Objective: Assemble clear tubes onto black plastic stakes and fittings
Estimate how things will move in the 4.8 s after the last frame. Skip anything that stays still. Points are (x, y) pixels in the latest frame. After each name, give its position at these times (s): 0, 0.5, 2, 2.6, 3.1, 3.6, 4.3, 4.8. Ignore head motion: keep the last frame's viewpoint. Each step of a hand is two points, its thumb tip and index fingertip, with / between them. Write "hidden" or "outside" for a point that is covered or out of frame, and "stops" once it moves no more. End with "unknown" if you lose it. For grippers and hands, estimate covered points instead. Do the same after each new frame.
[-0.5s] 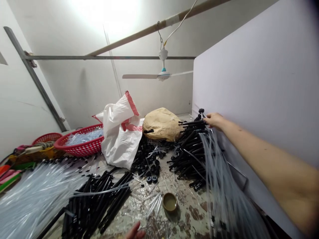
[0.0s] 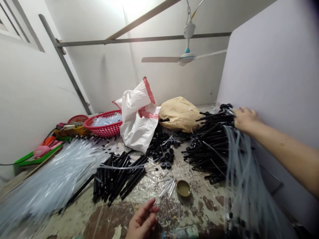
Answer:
long clear tube: (122, 168) (122, 168) (107, 103) (137, 157) (147, 191) (161, 223) (188, 176) (185, 180)
left hand: (155, 214)/(153, 201) (155, 224)/(155, 207) (150, 222)/(153, 209) (150, 221)/(153, 208) (136, 210)/(148, 200) (151, 215)/(157, 210) (149, 211)/(155, 202) (148, 210)/(153, 201)
right hand: (234, 118)/(233, 109) (170, 140)/(167, 138) (122, 107)/(120, 110) (129, 148)/(130, 148) (141, 187)/(145, 195) (171, 235)/(164, 227) (169, 165)/(170, 164) (163, 171)/(164, 169)

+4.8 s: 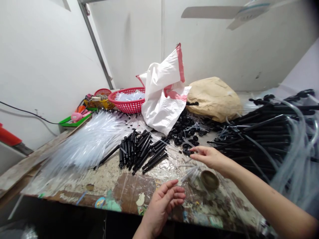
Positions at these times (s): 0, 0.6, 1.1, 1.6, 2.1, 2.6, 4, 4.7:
long clear tube: (219, 171) (226, 206) (241, 194) (235, 189) (234, 188) (226, 193) (202, 202) (201, 202)
round black fitting: (192, 153) (173, 191) (180, 194) (179, 194) (179, 191) (172, 187) (177, 192) (176, 191)
left hand: (174, 188)/(177, 181) (179, 196)/(176, 183) (186, 200)/(181, 188) (184, 201)/(181, 186) (181, 197)/(180, 185) (171, 190)/(170, 182) (177, 195)/(179, 185) (175, 194)/(178, 184)
right hand: (190, 155)/(189, 153) (211, 189)/(201, 180) (227, 189)/(223, 186) (223, 182)/(218, 182) (223, 183)/(219, 180) (213, 187)/(210, 185) (193, 200)/(187, 199) (194, 199)/(187, 199)

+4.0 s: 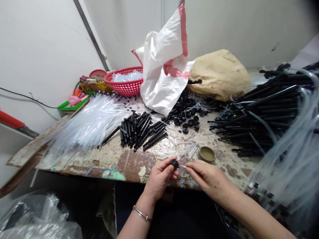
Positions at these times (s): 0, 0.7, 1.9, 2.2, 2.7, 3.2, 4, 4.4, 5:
long clear tube: (197, 171) (196, 171) (192, 173) (193, 182) (187, 178) (189, 183) (195, 190) (197, 195) (201, 197)
round black fitting: (174, 164) (174, 163) (173, 164) (167, 162) (166, 161) (167, 161) (170, 164) (174, 169) (178, 171)
short thin clear tube: hidden hidden hidden hidden hidden hidden (201, 120) (207, 149) (211, 152)
left hand: (174, 166)/(176, 158) (172, 165)/(175, 158) (171, 166)/(173, 157) (167, 163)/(167, 155) (166, 163)/(168, 156) (168, 163)/(169, 155) (172, 168)/(170, 157) (179, 176)/(176, 163) (183, 178)/(180, 165)
right hand: (189, 170)/(183, 170) (189, 169)/(183, 169) (182, 169)/(178, 174) (187, 160)/(182, 161) (186, 123)/(182, 123) (190, 126)/(186, 126) (206, 122)/(201, 123) (214, 147)/(209, 149) (216, 149)/(217, 155)

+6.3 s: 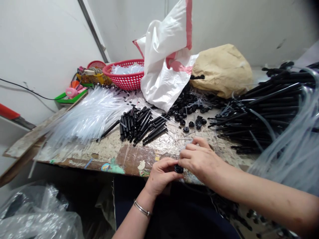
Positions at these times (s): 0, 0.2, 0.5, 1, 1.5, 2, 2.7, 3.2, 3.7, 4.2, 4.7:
long clear tube: (198, 191) (197, 188) (193, 185) (192, 161) (190, 162) (193, 168) (192, 169) (193, 171) (200, 176) stops
round black fitting: (178, 169) (179, 169) (174, 162) (164, 156) (161, 155) (163, 157) (164, 158) (164, 158) (167, 159) stops
short thin clear tube: (184, 159) (179, 161) (164, 144) (146, 154) (140, 159) (141, 157) (141, 158) (141, 160) (145, 161) stops
black plastic stake with clear tube: hidden hidden hidden (155, 136) (153, 137) (164, 131) (167, 131) (210, 144) (226, 159) (243, 175) (202, 174)
left hand: (183, 177)/(183, 165) (183, 177)/(182, 166) (177, 167)/(175, 158) (165, 158)/(163, 149) (165, 157)/(160, 148) (163, 158)/(163, 151) (164, 161)/(164, 153) (164, 160)/(164, 153) (168, 162)/(165, 153) stops

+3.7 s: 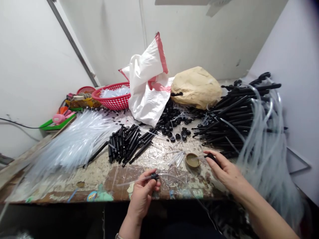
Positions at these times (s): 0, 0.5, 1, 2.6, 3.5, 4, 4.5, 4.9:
long clear tube: (187, 190) (188, 189) (186, 189) hidden (213, 194) (272, 118) hidden hidden
round black fitting: (155, 177) (157, 176) (155, 175) (153, 177) (172, 168) (282, 53) hidden hidden
black plastic stake with clear tube: (203, 169) (221, 182) (185, 188) (173, 177) (194, 196) (280, 77) hidden hidden

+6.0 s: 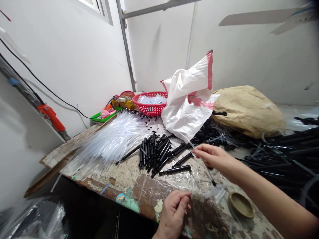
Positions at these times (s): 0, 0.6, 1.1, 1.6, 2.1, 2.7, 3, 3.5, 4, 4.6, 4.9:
long clear tube: (200, 159) (192, 200) (231, 185) (258, 193) (253, 217) (206, 215) (233, 220) (284, 228) (278, 223) (231, 223) (214, 217)
round black fitting: hidden hidden hidden (227, 163) (216, 184) (185, 191) (183, 190) (189, 200) (191, 203) (193, 202) (194, 203)
left hand: (187, 199)/(193, 196) (195, 208)/(197, 205) (196, 209)/(199, 203) (194, 207)/(198, 202) (196, 208)/(192, 188) (183, 197)/(181, 183) (183, 194)/(182, 184) (194, 208)/(193, 196) (197, 212)/(192, 197) (198, 214)/(195, 194) (197, 214)/(196, 197)

